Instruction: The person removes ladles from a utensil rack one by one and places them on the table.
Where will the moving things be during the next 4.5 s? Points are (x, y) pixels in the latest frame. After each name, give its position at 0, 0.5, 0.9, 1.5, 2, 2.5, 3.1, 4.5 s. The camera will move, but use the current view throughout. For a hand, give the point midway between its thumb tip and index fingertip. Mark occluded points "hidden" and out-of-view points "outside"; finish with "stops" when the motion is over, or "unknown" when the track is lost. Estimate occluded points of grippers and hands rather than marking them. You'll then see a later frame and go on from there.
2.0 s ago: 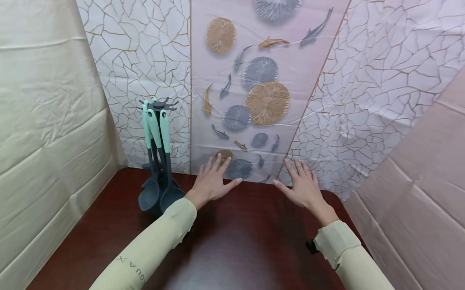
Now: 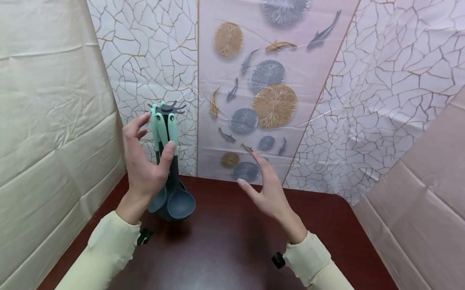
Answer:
mint-handled gray ladle: (177, 165) (177, 165) (177, 165) (177, 165) (176, 166) (176, 166) (179, 166) (193, 161)
left hand: (166, 129) (165, 129) (165, 130) (168, 135) (171, 136) (173, 139) (175, 139) (181, 145)
right hand: (250, 166) (228, 172) (206, 175) (185, 174) (179, 169) (176, 168) (175, 165) (184, 161)

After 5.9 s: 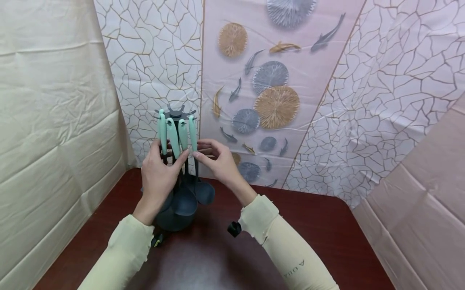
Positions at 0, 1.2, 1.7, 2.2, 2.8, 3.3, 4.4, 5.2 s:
mint-handled gray ladle: (196, 160) (196, 162) (197, 162) (198, 162) (199, 162) (199, 162) (209, 161) (221, 162)
left hand: (184, 146) (184, 160) stops
right hand: (201, 147) (200, 160) (202, 161) (203, 161) (203, 160) (202, 155) (214, 152) (225, 151)

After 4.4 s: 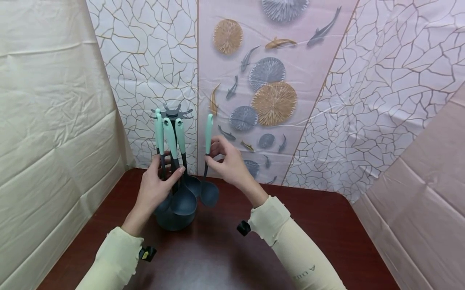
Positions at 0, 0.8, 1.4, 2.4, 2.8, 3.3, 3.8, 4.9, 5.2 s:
mint-handled gray ladle: (207, 160) (219, 160) (226, 162) (245, 162) (257, 162) (275, 158) (291, 155) (324, 166) (330, 171)
right hand: (211, 151) (223, 149) (231, 149) (251, 149) (263, 149) (282, 144) (298, 143) (331, 152) (336, 157)

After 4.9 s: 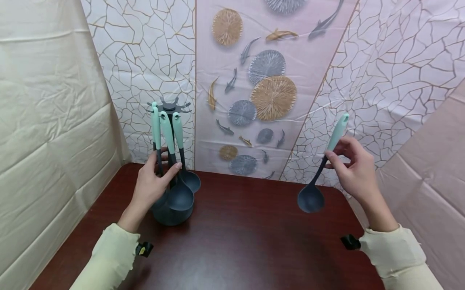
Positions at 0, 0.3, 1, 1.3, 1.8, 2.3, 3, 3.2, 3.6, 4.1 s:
mint-handled gray ladle: (324, 162) (329, 168) (341, 184) (348, 191) (350, 206) (347, 221) (344, 232) (345, 235) (340, 237) (339, 240)
right hand: (331, 148) (336, 153) (347, 164) (352, 168) (355, 179) (346, 193) (340, 210) (339, 215) (336, 219) (335, 224)

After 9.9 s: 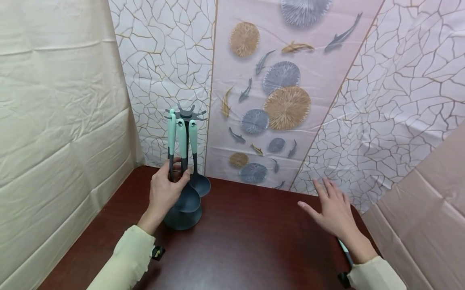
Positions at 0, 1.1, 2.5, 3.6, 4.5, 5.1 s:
right hand: (311, 189) (288, 181) (254, 173) (229, 167) (211, 153) (203, 145)

